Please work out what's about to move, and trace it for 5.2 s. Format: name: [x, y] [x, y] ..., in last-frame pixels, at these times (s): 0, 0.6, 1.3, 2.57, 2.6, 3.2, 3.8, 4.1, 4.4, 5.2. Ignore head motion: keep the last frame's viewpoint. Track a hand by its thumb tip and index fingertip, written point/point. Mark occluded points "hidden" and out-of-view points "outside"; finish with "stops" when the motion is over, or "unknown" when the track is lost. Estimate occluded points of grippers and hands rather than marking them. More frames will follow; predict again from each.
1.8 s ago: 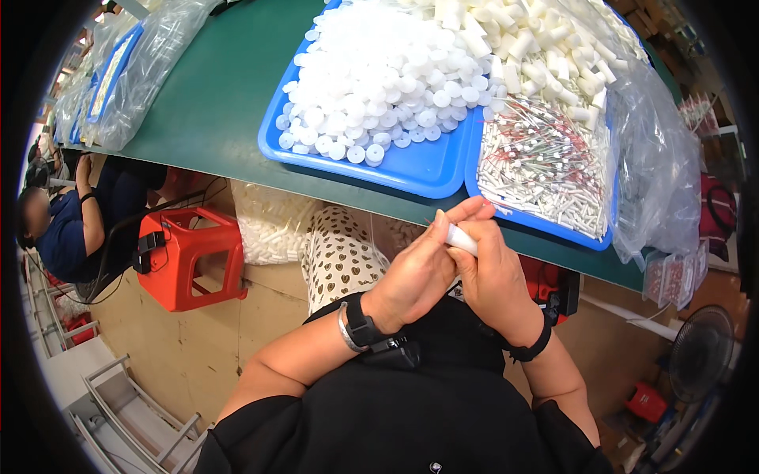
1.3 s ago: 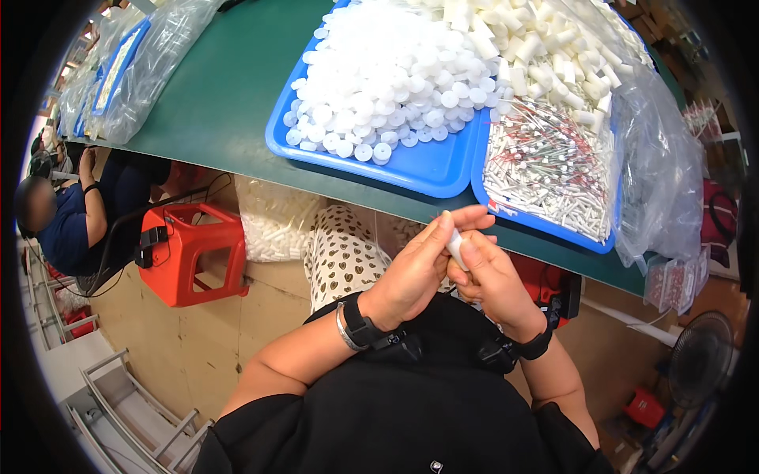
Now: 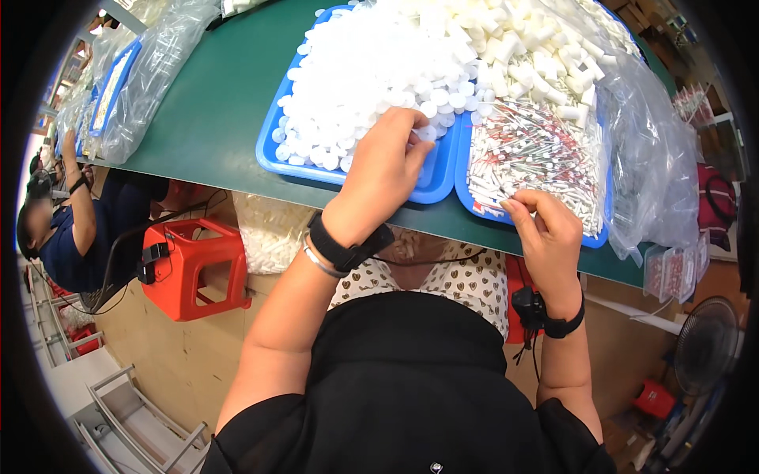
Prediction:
translucent white round cap: [426, 133] [451, 201] [456, 212] [473, 224] [472, 222] [448, 204] [441, 186] [463, 201] [465, 208] [459, 202]
thin white-sleeved wire: [508, 204] [487, 219] [491, 226] [480, 229] [479, 228] [474, 218] [465, 198] [478, 210] [474, 214] [479, 224]
thin white-sleeved wire: hidden hidden hidden hidden hidden hidden [495, 211] [482, 210] [476, 212] [477, 220]
left hand: [426, 146]/[426, 121] [433, 195]/[458, 185] [446, 208]/[464, 198] [460, 222]/[479, 221] [458, 220]/[477, 219] [435, 202]/[450, 189] [432, 185]/[446, 171] [454, 201]/[467, 185] [457, 210]/[468, 196] [450, 196]/[466, 188]
right hand: [511, 204]/[518, 202] [496, 230]/[502, 231] [500, 228]/[499, 236] [483, 236]/[488, 235] [482, 236]/[487, 235] [492, 183]/[495, 183] [500, 213]/[505, 209] [492, 208]/[477, 221] [483, 224]/[481, 211] [577, 122]/[581, 117]

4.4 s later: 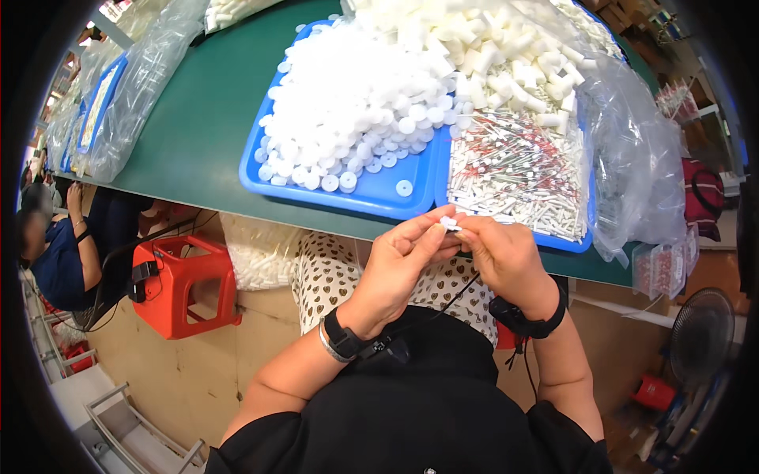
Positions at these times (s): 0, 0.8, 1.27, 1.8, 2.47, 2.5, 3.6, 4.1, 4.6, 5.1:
translucent white round cap: [446, 222] [439, 216] [445, 222] [458, 229] [459, 238] [458, 240] [429, 242] [419, 240] [440, 269] [438, 262]
thin white-sleeved wire: [455, 228] [460, 237] [466, 250] [480, 249] hidden hidden [474, 260] hidden hidden hidden
thin white-sleeved wire: [457, 225] [458, 233] [462, 242] [477, 245] hidden hidden hidden hidden hidden hidden
white plastic tube: hidden [558, 122] [524, 190] [478, 247] [471, 250] [470, 252] [453, 251] [443, 243] [455, 270] [453, 264]
clear plastic bulb cover: hidden hidden hidden hidden hidden hidden [488, 265] [466, 252] hidden hidden
left hand: [437, 224]/[449, 209] [429, 211]/[446, 202] [429, 214]/[458, 211] [446, 225]/[464, 221] [452, 250]/[467, 225] [455, 252]/[469, 224] [453, 234]/[462, 243] [441, 233]/[449, 235] [475, 279]/[484, 239] [438, 241]/[477, 230]
right hand: [464, 236]/[461, 224] [557, 127]/[562, 123] [530, 201]/[539, 192] [484, 254]/[484, 241] [479, 250]/[480, 241] [480, 251]/[479, 243] [495, 275]/[501, 250] [464, 269]/[472, 248] [455, 277]/[453, 261] [446, 271]/[453, 250]

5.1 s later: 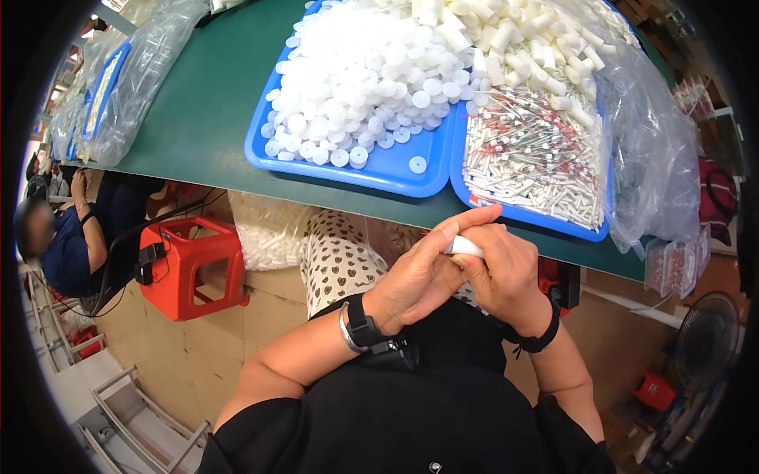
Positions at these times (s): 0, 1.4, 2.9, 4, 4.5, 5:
translucent white round cap: [452, 244] [435, 233] hidden hidden hidden hidden
translucent white round cap: [417, 165] [417, 165] hidden [473, 211] [478, 216] [465, 211]
white plastic tube: [467, 246] [447, 249] hidden hidden hidden hidden
thin white-sleeved wire: hidden hidden [573, 186] [528, 217] [493, 222] [488, 231]
left hand: [452, 221]/[493, 212] [414, 207]/[461, 202] [422, 167]/[415, 152] [460, 201]/[476, 199] [466, 211]/[483, 207] [452, 203]/[471, 201]
right hand: [459, 254]/[467, 232] [460, 228]/[426, 254] [565, 187]/[565, 182] [517, 224]/[518, 213] [500, 233]/[504, 225] [514, 219]/[515, 209]

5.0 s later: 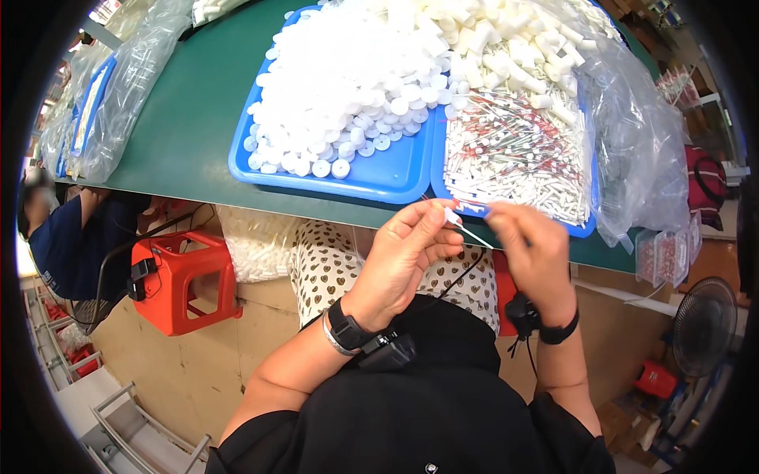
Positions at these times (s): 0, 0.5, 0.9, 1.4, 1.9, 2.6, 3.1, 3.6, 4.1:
translucent white round cap: [448, 214] [447, 208] [438, 186] [456, 202] [456, 211] [467, 216] [468, 233] [442, 235] [443, 234]
thin white-sleeved wire: [472, 233] [473, 222] [463, 197] [475, 210] [482, 229] [485, 247] [487, 253] stops
thin white-sleeved wire: hidden hidden [500, 209] [479, 210] [477, 225] [482, 241] hidden hidden hidden
white plastic tube: hidden hidden hidden hidden [563, 114] [493, 227] [478, 251] [466, 248] [465, 245]
left hand: [435, 207]/[454, 204] [433, 199]/[448, 193] [423, 180]/[440, 174] [445, 197]/[460, 185] [446, 204]/[464, 196] [455, 213]/[477, 208] [460, 226]/[476, 223] [469, 237]/[467, 230] [463, 227]/[474, 238]
right hand: [499, 220]/[498, 210] [512, 190]/[512, 185] [507, 217]/[512, 210] [492, 216]/[489, 213] [570, 114]/[571, 107] [500, 234]/[489, 223] [491, 247]/[482, 243] [616, 200]/[613, 188] [615, 184]/[623, 181]

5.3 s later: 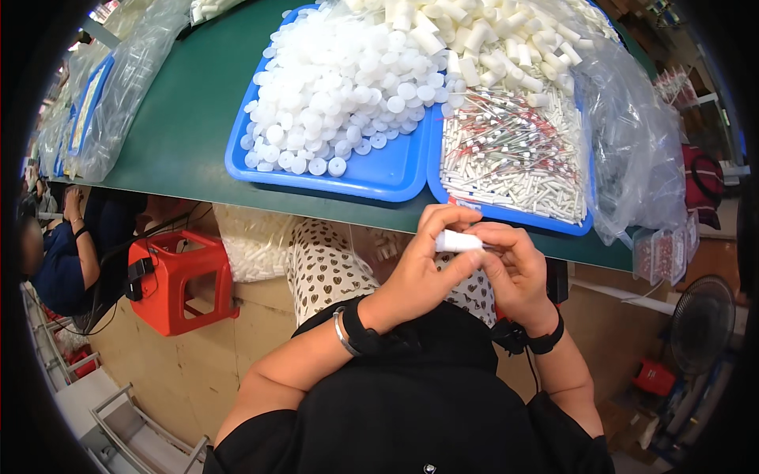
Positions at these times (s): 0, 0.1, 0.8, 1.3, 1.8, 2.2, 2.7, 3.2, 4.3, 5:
translucent white round cap: [440, 241] [445, 249] [447, 246] [443, 240] [434, 241] [434, 237] [435, 233] [427, 243] [402, 251] hidden
white plastic tube: [463, 243] [466, 249] [461, 249] [455, 245] [451, 247] [448, 253] [447, 244] [439, 257] [414, 258] hidden
clear plastic bulb cover: [490, 248] [492, 254] hidden hidden hidden hidden hidden [454, 281] hidden hidden
left hand: [474, 251]/[476, 216] [482, 264]/[486, 217] [447, 225]/[479, 210] [435, 215]/[474, 212] [430, 220]/[468, 211] [435, 225]/[467, 210] [416, 217]/[460, 200] [407, 211]/[457, 211] [394, 246]/[421, 265] [347, 169]/[344, 161]
right hand: [482, 254]/[480, 232] [476, 259]/[474, 239] [454, 253]/[460, 238] [445, 251]/[455, 229] [442, 254]/[451, 233] [444, 258]/[449, 242] [438, 252]/[444, 230] [450, 242]/[421, 265] [406, 273]/[419, 249] [500, 182]/[496, 175]

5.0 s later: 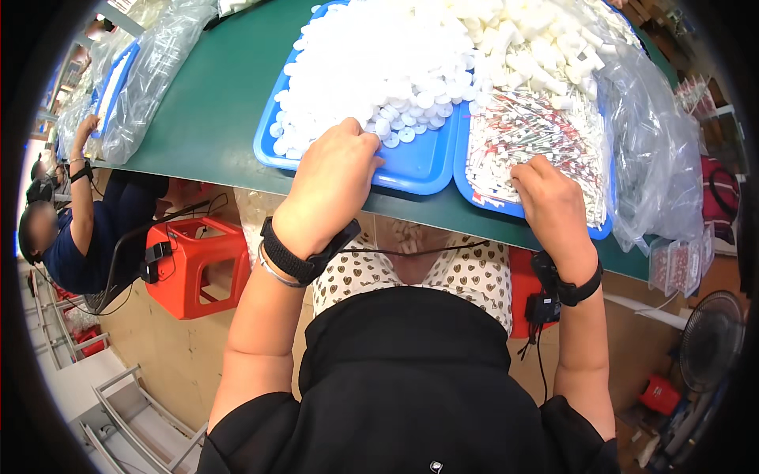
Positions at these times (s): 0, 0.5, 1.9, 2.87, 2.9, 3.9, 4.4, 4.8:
translucent white round cap: hidden [437, 175] [472, 212] [463, 206] [464, 207] [469, 188] [455, 184] [458, 194]
thin white-sleeved wire: hidden [562, 181] [482, 219] [485, 228] [487, 227] [489, 201] [477, 201] [476, 215]
thin white-sleeved wire: hidden hidden hidden hidden hidden [498, 206] [474, 198] [472, 211]
left hand: [374, 161]/[372, 153] [435, 161]/[438, 166] [459, 203]/[477, 199] [449, 199]/[465, 196] [450, 199]/[466, 196] [463, 193]/[472, 177] [449, 184]/[463, 172] [446, 188]/[465, 181]
right hand: [524, 181]/[520, 174] [554, 186]/[552, 172] [495, 225]/[499, 217] [541, 184]/[537, 173] [541, 184]/[536, 174] [508, 214]/[508, 211] [567, 119]/[560, 118] [576, 104]/[580, 94]

